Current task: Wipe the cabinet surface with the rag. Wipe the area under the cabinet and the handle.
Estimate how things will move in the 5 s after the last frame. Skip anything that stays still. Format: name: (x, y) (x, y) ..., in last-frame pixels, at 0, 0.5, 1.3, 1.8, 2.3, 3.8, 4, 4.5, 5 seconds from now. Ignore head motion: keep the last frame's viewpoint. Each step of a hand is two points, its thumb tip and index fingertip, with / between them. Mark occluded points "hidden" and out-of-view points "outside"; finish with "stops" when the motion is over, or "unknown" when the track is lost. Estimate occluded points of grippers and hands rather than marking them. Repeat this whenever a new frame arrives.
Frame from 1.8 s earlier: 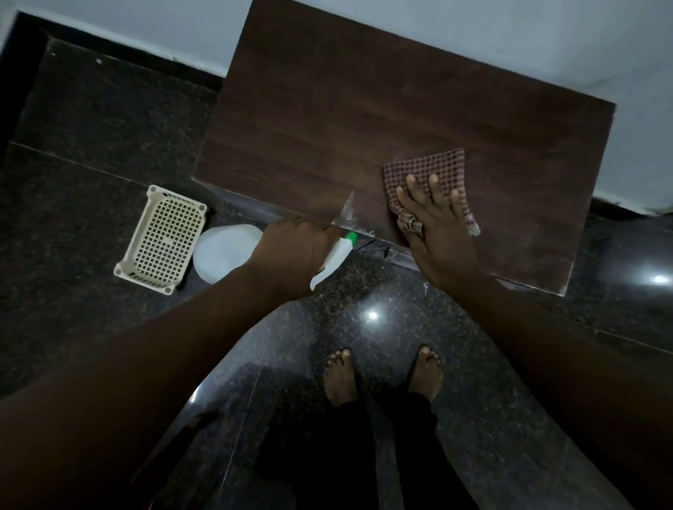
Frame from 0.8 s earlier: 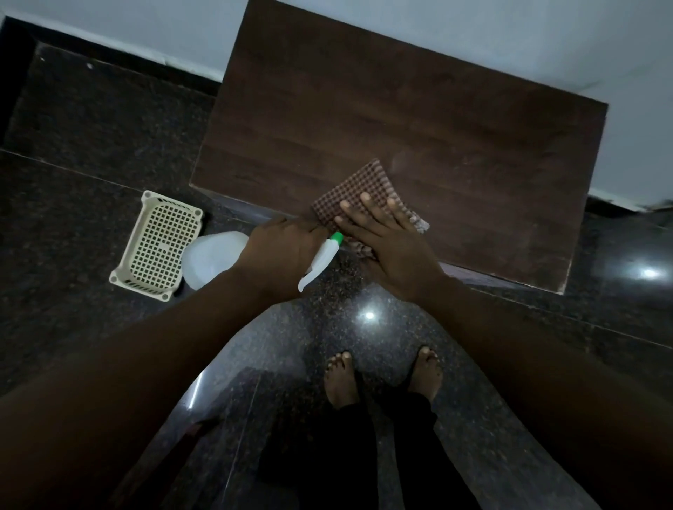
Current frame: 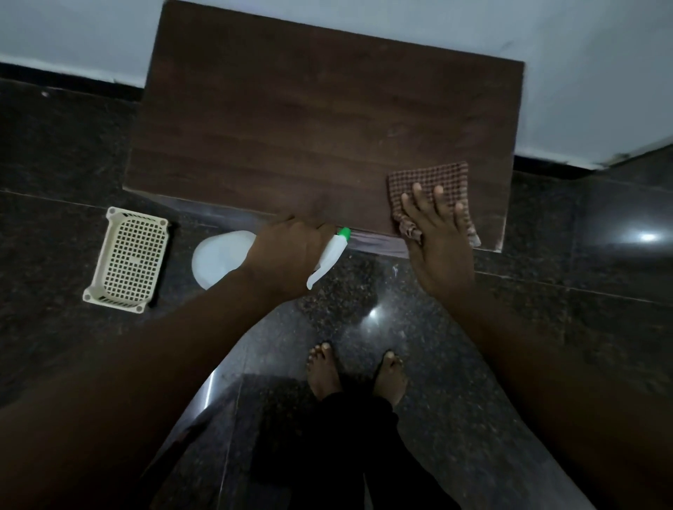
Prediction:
red checkered rag: (431, 191) (480, 203) (399, 207) (351, 200) (333, 187) (211, 255) (206, 251) (189, 240) (165, 210)
white spray bottle with green nozzle: (329, 257) (404, 268) (338, 269) (272, 268) (236, 247) (128, 264) (135, 266) (126, 270) (117, 268)
left hand: (333, 250)/(325, 242) (385, 280)/(390, 254) (340, 270)/(336, 252) (257, 278)/(265, 252) (224, 243)/(222, 241) (114, 268)/(127, 255) (123, 273)/(132, 256) (116, 274)/(126, 258) (106, 271)/(116, 255)
right hand: (409, 228)/(408, 195) (459, 240)/(459, 205) (382, 247)/(376, 213) (331, 240)/(327, 202) (307, 222)/(309, 184) (219, 250)/(216, 244) (216, 245)/(209, 239) (193, 234)/(193, 225) (179, 224)/(186, 207)

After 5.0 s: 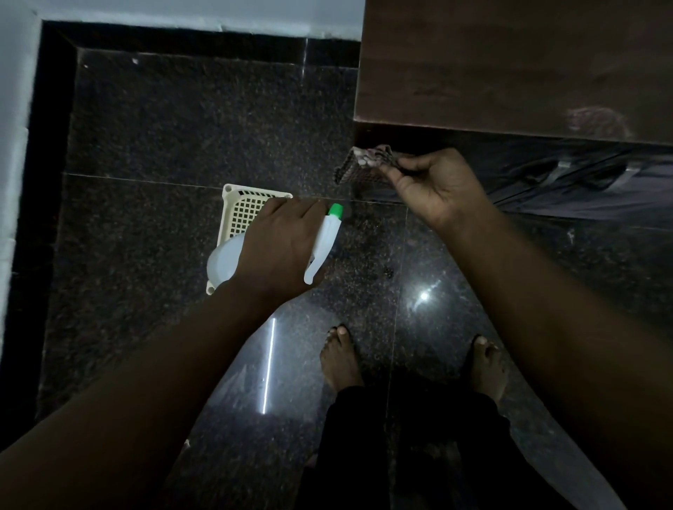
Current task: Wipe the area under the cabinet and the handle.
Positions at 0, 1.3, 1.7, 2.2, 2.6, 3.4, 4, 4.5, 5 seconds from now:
red checkered rag: (367, 160) (387, 144) (406, 149) (376, 151) (396, 157) (429, 167) (429, 166) (377, 171) (380, 167)
white spray bottle with green nozzle: (324, 242) (325, 238) (324, 241) (329, 225) (343, 221) (362, 218) (349, 234) (343, 242) (343, 240)
left hand: (317, 246)/(315, 225) (317, 245)/(314, 229) (316, 243)/(314, 227) (323, 224)/(317, 219) (334, 228)/(331, 213) (354, 224)/(352, 211) (342, 245)/(337, 229) (333, 249)/(335, 234) (340, 245)/(338, 234)
right hand: (397, 175)/(390, 156) (394, 158)/(372, 163) (411, 152)/(395, 148) (382, 161)/(367, 163) unknown

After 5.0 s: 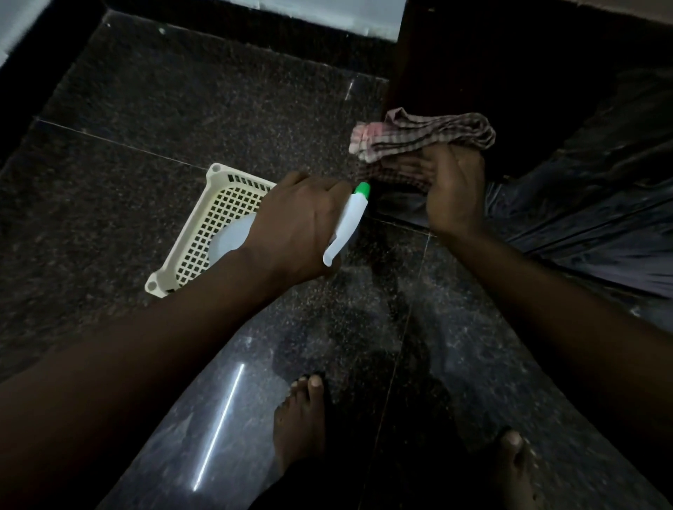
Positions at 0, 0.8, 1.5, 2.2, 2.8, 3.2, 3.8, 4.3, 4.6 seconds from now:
red checkered rag: (419, 137) (424, 181) (438, 184) (436, 206) (384, 205) (421, 215) (440, 216) (457, 228) (489, 211)
white spray bottle with green nozzle: (347, 222) (351, 213) (353, 239) (364, 254) (351, 260) (353, 256) (383, 245) (424, 236) (432, 236)
left hand: (340, 226)/(341, 214) (334, 220)/(342, 203) (341, 241)/(350, 220) (364, 242)/(354, 247) (343, 266)/(344, 247) (346, 254)/(347, 243) (373, 239)/(373, 238) (431, 219)/(416, 226) (420, 226)/(420, 228)
right hand: (425, 143)/(396, 159) (434, 179)/(416, 173) (452, 183)/(429, 188) (453, 199)/(430, 206) (391, 206)/(382, 209) (433, 216)/(425, 215) (456, 213)/(441, 226) (474, 226)/(457, 228) (508, 208)/(482, 200)

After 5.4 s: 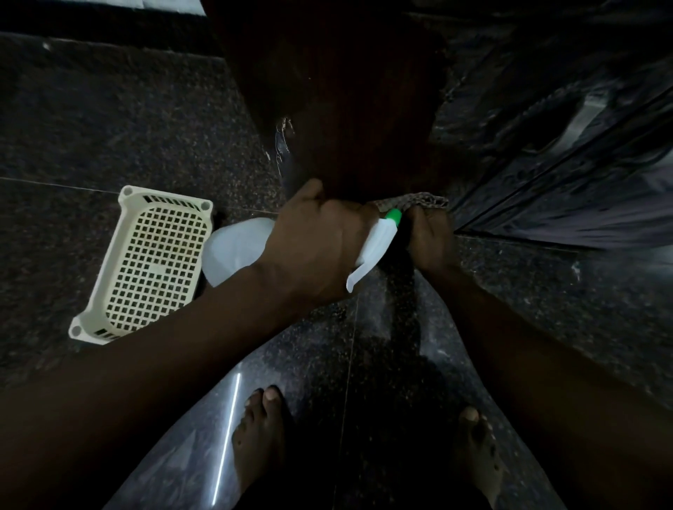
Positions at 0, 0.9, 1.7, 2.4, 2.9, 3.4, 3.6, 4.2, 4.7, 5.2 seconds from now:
red checkered rag: (412, 202) (429, 178) (453, 132) (453, 162) (459, 96) (477, 104) (462, 47) (461, 35) (525, 41) (473, 7)
white spray bottle with green nozzle: (374, 247) (374, 228) (382, 196) (399, 188) (400, 196) (395, 197) (404, 199) (413, 163) (448, 173) (566, 172)
left hand: (369, 233)/(357, 238) (357, 228)/(356, 219) (348, 209)/(360, 186) (394, 182)/(381, 177) (373, 213)/(384, 185) (352, 209)/(368, 162) (375, 205)/(388, 157) (370, 195)/(394, 146) (406, 203)/(448, 144) (538, 177)/(550, 151)
right hand: (414, 210)/(399, 220) (445, 171)/(418, 194) (476, 125)/(454, 174) (464, 155)/(439, 194) (487, 91)/(472, 150) (524, 97)/(514, 124) (511, 42)/(453, 86) (508, 12)/(438, 101) (583, 32)/(522, 60) (500, 15)/(467, 87)

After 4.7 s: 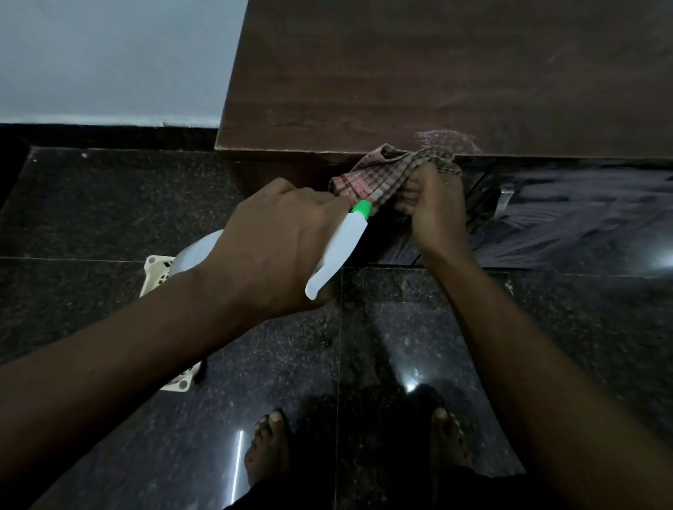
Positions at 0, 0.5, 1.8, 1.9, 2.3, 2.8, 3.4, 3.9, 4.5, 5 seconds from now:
red checkered rag: (389, 172) (360, 162) (460, 170) (457, 166) (494, 170) (510, 168) (546, 193) (566, 203) (563, 172) (577, 175)
white spray bottle with green nozzle: (340, 248) (373, 247) (414, 236) (413, 238) (423, 234) (464, 228) (493, 241) (529, 243) (485, 241) (507, 241)
left hand: (327, 261)/(335, 239) (362, 250)/(367, 241) (400, 239)/(398, 227) (398, 246)/(400, 232) (402, 246)/(411, 227) (436, 244)/(454, 222) (471, 250)/(491, 234) (506, 250)/(531, 238) (469, 266)/(482, 234) (488, 246)/(498, 235)
right hand: (418, 165)/(387, 183) (373, 164)/(365, 195) (467, 156)/(463, 169) (456, 152)/(461, 186) (496, 158)/(498, 192) (500, 171)/(545, 208) (561, 183)/(553, 208) (575, 196)/(578, 228) (531, 186)/(531, 202) (551, 182)/(548, 202)

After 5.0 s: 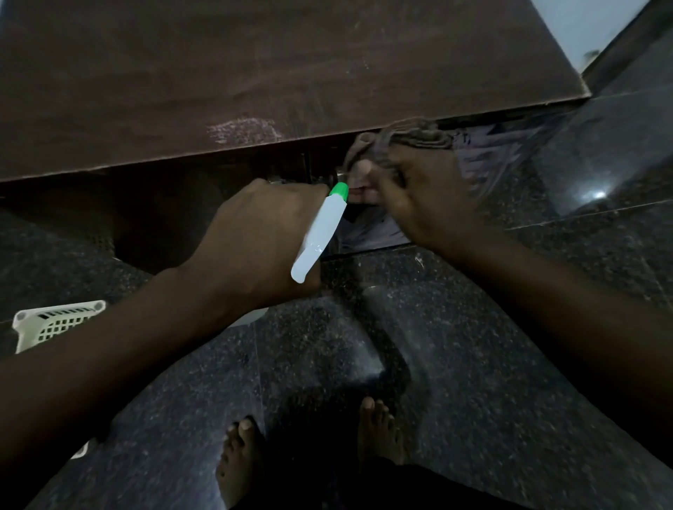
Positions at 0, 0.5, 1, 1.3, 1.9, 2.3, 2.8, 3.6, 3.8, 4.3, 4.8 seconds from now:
red checkered rag: (391, 145) (439, 154) (462, 152) (443, 164) (462, 169) (514, 142) (513, 145) (491, 165) (474, 194) (472, 193) (475, 178)
white spray bottle with green nozzle: (321, 231) (342, 228) (376, 219) (397, 213) (424, 226) (425, 224) (434, 225) (434, 234) (433, 232) (426, 234) (423, 233)
left hand: (305, 240)/(307, 227) (323, 241)/(328, 223) (362, 228)/(363, 215) (379, 225)/(385, 209) (405, 238)/(404, 226) (405, 237)/(414, 216) (415, 237)/(430, 217) (418, 241)/(420, 230) (420, 244)/(421, 225) (408, 247)/(413, 231) (410, 243)/(412, 233)
right hand: (367, 157)/(378, 177) (429, 157)/(444, 182) (455, 156)/(475, 181) (428, 182)/(443, 198) (445, 183)/(466, 201) (509, 147)/(524, 174) (507, 146)/(529, 170) (479, 172)/(490, 194) (457, 205)/(477, 220) (453, 202)/(473, 219) (460, 186)/(483, 205)

